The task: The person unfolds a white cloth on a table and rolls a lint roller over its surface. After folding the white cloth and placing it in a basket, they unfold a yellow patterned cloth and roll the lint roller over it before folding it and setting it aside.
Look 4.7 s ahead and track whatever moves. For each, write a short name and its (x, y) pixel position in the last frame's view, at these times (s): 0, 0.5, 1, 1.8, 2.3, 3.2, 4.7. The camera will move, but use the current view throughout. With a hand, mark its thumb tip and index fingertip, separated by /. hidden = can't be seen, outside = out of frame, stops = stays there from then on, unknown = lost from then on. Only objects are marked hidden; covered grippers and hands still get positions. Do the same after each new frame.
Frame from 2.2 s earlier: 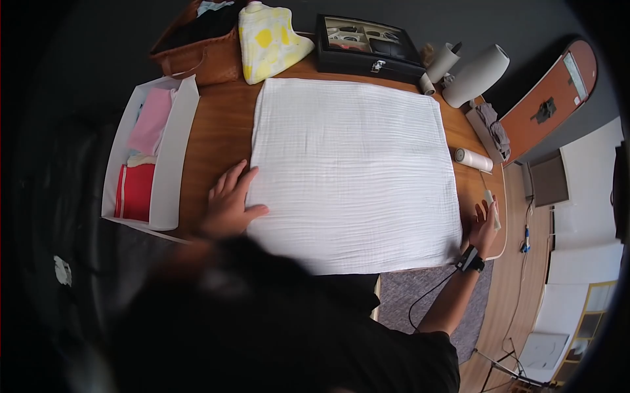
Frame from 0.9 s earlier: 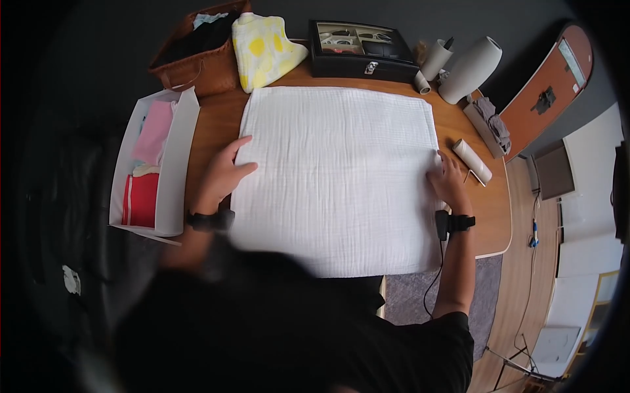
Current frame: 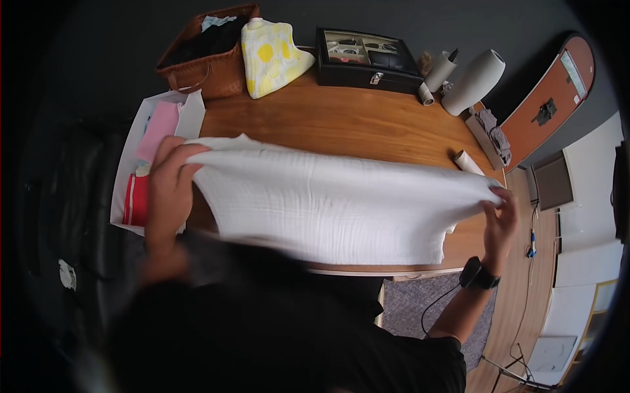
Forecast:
white muslin cloth: (333, 201) (330, 195) (326, 175) stops
lint roller with white handle: (470, 165) (470, 165) (470, 165) (469, 174) (430, 111) (341, 179) (394, 152)
left hand: (197, 164)/(201, 152) (188, 117)/(190, 109) (276, 169)/(265, 140) (273, 168)/(263, 140) (264, 160)/(253, 139) (260, 159)/(249, 137) unknown
right hand: (484, 203)/(493, 193) (492, 149)/(498, 142) (375, 175)/(385, 150) (456, 209)/(471, 197) (487, 216)/(470, 177) (412, 148)/(409, 152) (458, 151)/(454, 154)

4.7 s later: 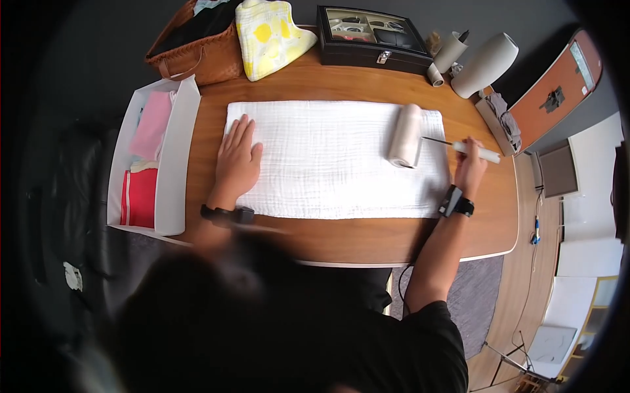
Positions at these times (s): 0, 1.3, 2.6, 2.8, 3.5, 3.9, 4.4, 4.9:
lint roller with white handle: (406, 137) (360, 121) (287, 118) (286, 118) (256, 124) (268, 126) (253, 124) (299, 177)
right hand: (472, 137)/(468, 139) (440, 125)/(431, 127) (374, 128)/(359, 124) (374, 119)/(360, 117) (351, 140)/(341, 131) (365, 143)/(356, 130) (391, 136)/(389, 132) (395, 139)/(393, 127)

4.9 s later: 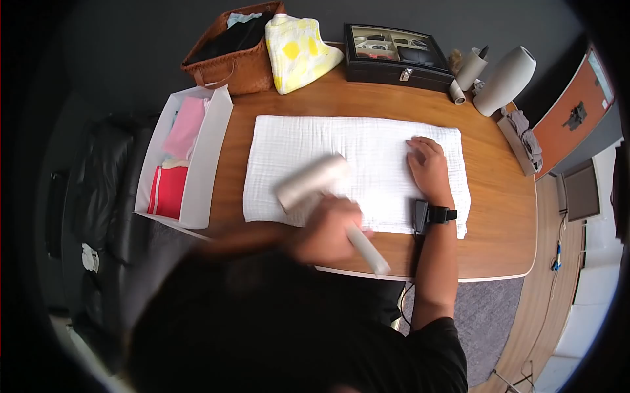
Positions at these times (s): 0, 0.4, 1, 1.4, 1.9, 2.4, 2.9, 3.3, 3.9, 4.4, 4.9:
lint roller with white handle: (311, 182) (286, 147) (325, 200) (302, 139) (321, 175) (334, 198) (322, 160) (310, 158) (361, 161) (325, 162) (379, 158)
left hand: (370, 224)/(350, 227) (338, 183)/(320, 184) (364, 250)/(342, 251) (332, 171)/(312, 173) (342, 215)/(320, 217) (368, 243)/(343, 245) (358, 183)/(336, 194) (366, 187)/(356, 183) (288, 123)/(291, 122) (284, 127)/(286, 124) (287, 129)/(287, 124)
right hand: (412, 155)/(412, 144) (412, 155)/(411, 143) (430, 158)/(417, 144) (436, 161)/(425, 142) (428, 158)/(416, 146) (419, 152)/(415, 146) (411, 164)/(399, 138) (382, 229)/(358, 176) (452, 136)/(442, 139) (415, 139)/(407, 146) (465, 141)/(457, 147)

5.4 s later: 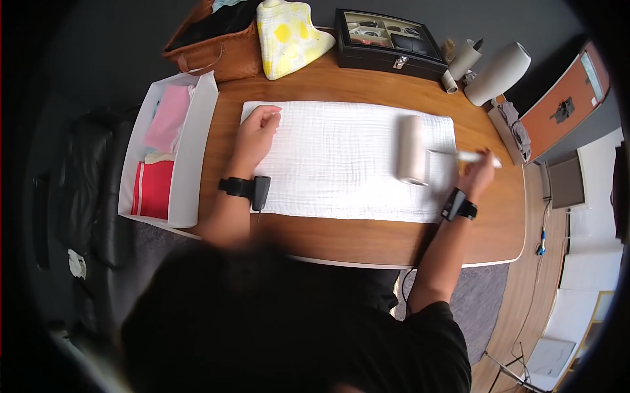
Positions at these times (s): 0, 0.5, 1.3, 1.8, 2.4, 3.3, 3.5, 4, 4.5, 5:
lint roller with white handle: (413, 150) (316, 123) (339, 118) (423, 146) (328, 110) (329, 111) (341, 116) (382, 131) (389, 132) (364, 125)
right hand: (489, 149)/(483, 151) (401, 126)/(386, 129) (415, 130)/(407, 129) (489, 148)/(482, 153) (399, 138)/(395, 129) (403, 142)/(395, 131) (425, 136)/(419, 126) (467, 136)/(457, 139) (466, 139)/(467, 146) (449, 134)/(452, 147)

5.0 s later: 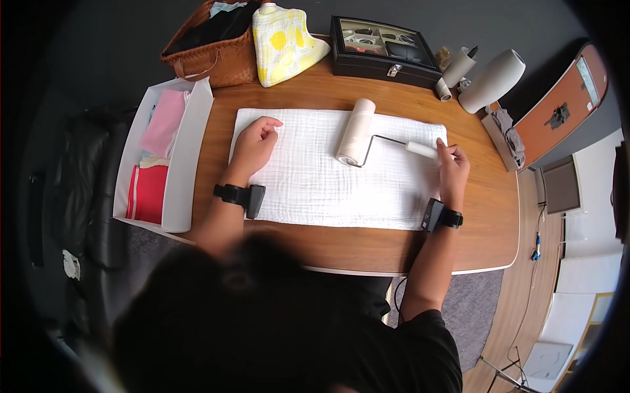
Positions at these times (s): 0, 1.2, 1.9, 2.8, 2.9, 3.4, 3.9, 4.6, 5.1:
lint roller with white handle: (356, 133) (369, 145) (399, 120) (392, 169) (387, 184) (409, 138) (428, 121) (432, 133) (423, 148)
right hand: (441, 142)/(444, 155) (454, 186)/(454, 166) (392, 168)/(399, 173) (381, 218)/(389, 228) (380, 233)/(388, 243) (386, 176)/(401, 189) (394, 158)/(406, 168) (404, 180)/(417, 189) (413, 194)/(426, 208)

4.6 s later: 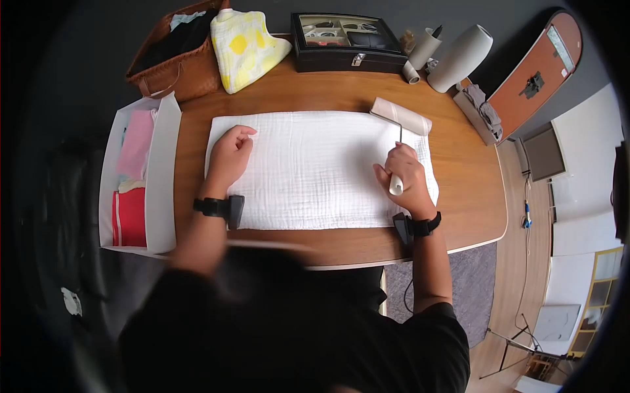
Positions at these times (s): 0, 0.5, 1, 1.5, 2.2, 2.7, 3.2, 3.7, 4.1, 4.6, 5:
lint roller with white handle: (402, 117) (394, 134) (377, 173) (367, 142) (372, 175) (330, 168) (301, 160) (328, 153) (366, 141) (362, 139) (336, 127)
left hand: (248, 141)/(252, 134) (250, 141)/(253, 135) (249, 142)/(253, 135) (249, 142)/(254, 135) (249, 141)/(253, 134) (249, 141)/(252, 134) (249, 140)/(252, 133) (258, 139)/(261, 133) (261, 133)/(263, 129) stops
right hand: (380, 168)/(393, 175) (390, 181)/(405, 193) (420, 229)/(428, 235) (454, 171)/(443, 179) (467, 164)/(459, 178) (425, 147)/(418, 159) (385, 119)/(378, 121) (406, 106)/(399, 118) (445, 109)/(439, 115) (439, 113)/(433, 115) (419, 107)/(412, 114)

